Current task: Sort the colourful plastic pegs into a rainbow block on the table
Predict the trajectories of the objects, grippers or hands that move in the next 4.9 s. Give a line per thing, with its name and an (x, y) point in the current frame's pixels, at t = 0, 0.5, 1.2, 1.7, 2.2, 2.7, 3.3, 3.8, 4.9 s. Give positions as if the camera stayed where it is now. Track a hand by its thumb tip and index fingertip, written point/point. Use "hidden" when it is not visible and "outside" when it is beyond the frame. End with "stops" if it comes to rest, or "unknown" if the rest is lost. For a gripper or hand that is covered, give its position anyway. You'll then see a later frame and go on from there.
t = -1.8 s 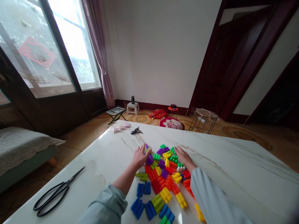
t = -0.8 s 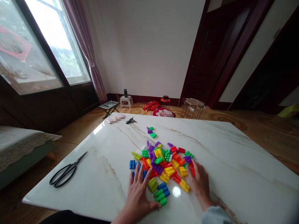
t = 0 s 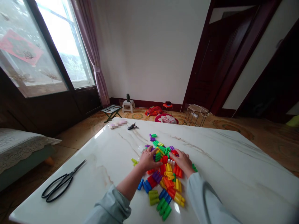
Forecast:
pile of colourful plastic pegs: (163, 171) (161, 170) (160, 173) (158, 170) (154, 171) (157, 169) (150, 165) (149, 162) (147, 164)
green plastic peg block: hidden hidden hidden hidden hidden hidden hidden (178, 182) (182, 206)
left hand: (161, 166)/(158, 149) (158, 161)/(161, 153) (150, 167)/(148, 155) (146, 186)/(142, 163) (146, 183)/(141, 162) (161, 223)/(163, 188) (161, 206)/(165, 187) (155, 188)/(156, 176) (163, 193)/(163, 192)

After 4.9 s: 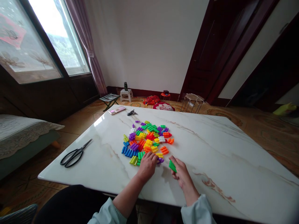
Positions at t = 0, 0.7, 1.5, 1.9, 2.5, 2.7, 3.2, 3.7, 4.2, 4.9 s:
green plastic peg block: (172, 166) (178, 143) (165, 130) (168, 130) (168, 132) stops
green plastic peg block: hidden hidden hidden hidden hidden hidden (151, 129) (162, 145) (161, 148) (168, 141)
left hand: (158, 160)/(159, 160) (156, 164)/(157, 150) (160, 166)/(156, 148) (159, 165)/(156, 149) (158, 166)/(156, 149) (159, 166)/(156, 149) (158, 166)/(156, 149) (157, 163)/(156, 149) stops
right hand: (170, 156)/(169, 161) (176, 143)/(176, 143) (165, 131)/(163, 130) (167, 131)/(166, 132) (164, 131)/(161, 128) (154, 130)/(149, 124) (154, 128)/(149, 127) (164, 140)/(161, 140) (165, 149)/(161, 147) (171, 141)/(170, 140)

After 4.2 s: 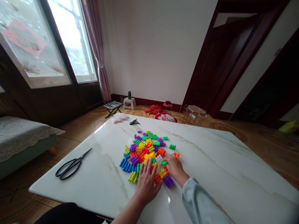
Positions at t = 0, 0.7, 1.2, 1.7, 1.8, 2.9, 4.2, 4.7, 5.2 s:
green plastic peg block: (164, 163) (171, 155) (180, 148) (174, 150) (171, 149) (171, 149) hidden hidden hidden
green plastic peg block: (156, 144) (156, 144) (156, 144) (156, 144) (156, 144) (154, 144) (168, 146) stops
small green plastic peg block: (165, 138) (165, 138) (165, 138) (165, 138) (165, 138) (165, 138) (165, 138) (165, 138) (176, 137)
right hand: (169, 165)/(164, 162) (174, 156)/(174, 154) (182, 150)/(180, 148) (175, 151)/(178, 145) (174, 151)/(178, 144) (157, 141)/(154, 143) (171, 149)/(172, 146) (168, 139)/(164, 136) (174, 138)/(174, 136)

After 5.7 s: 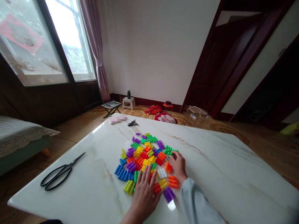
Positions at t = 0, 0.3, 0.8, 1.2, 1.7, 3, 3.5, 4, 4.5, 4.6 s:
green plastic peg block: hidden hidden hidden hidden hidden (164, 210) (177, 205) (179, 189) (168, 181) (173, 171)
left hand: (158, 188)/(157, 171) (158, 188)/(157, 171) (159, 189)/(158, 170) (159, 190)/(157, 169) (158, 190)/(158, 170) (166, 203)/(164, 194) (145, 185)/(144, 183) (156, 196)/(153, 174) (158, 203)/(158, 178) (159, 204)/(158, 177)
right hand: (170, 154)/(171, 153) (174, 154)/(174, 153) (156, 142)/(151, 136) (151, 141)/(146, 137) (149, 142)/(145, 137) (167, 195)/(164, 192) (182, 194)/(179, 191) (178, 191)/(181, 183) (169, 180)/(169, 173) (172, 173)/(174, 166)

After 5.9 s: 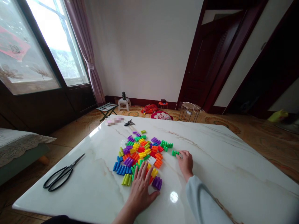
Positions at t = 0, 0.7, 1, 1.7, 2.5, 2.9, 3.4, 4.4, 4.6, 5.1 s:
green plastic peg block: (176, 153) (169, 148) stops
green plastic peg block: hidden hidden hidden (147, 170) (174, 167) (174, 166) (173, 166) (169, 167) (168, 166) (166, 153)
left hand: (155, 190)/(154, 167) (156, 190)/(153, 167) (150, 179)/(148, 164) (145, 171)/(151, 169) (164, 161)/(166, 156) (164, 153)/(165, 153) (160, 156)/(158, 157) (150, 196)/(153, 178) (144, 212)/(150, 189) (148, 191)/(150, 173)
right hand: (178, 154)/(177, 152) (172, 154)/(173, 153) (161, 167)/(162, 164) (159, 170)/(160, 163) (171, 166)/(171, 165) (170, 166)/(171, 166) (170, 166)/(171, 165) (169, 167)/(169, 165) (168, 168)/(168, 165) (166, 155)/(166, 153)

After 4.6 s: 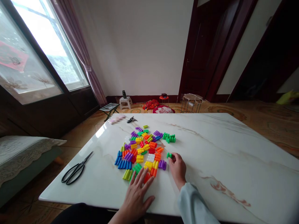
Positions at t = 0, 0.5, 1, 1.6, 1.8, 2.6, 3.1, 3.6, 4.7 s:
green plastic peg block: (170, 156) (167, 144) (163, 140) stops
green plastic peg block: (137, 168) (137, 168) (137, 168) (137, 168) (137, 168) (137, 168) hidden hidden (167, 146)
left hand: (151, 197)/(155, 178) (153, 179)/(154, 164) (153, 179)/(154, 164) (153, 179)/(154, 163) (153, 179)/(153, 163) (153, 178)/(151, 161) (150, 173)/(143, 157) (149, 173)/(141, 157) (149, 172)/(144, 157)
right hand: (171, 158)/(171, 156) (168, 147)/(169, 145) (168, 148)/(165, 145) (167, 148)/(163, 144) (167, 148)/(163, 143) (167, 149)/(164, 145) (144, 159)/(142, 162) (141, 159)/(140, 160) (170, 148)/(169, 146)

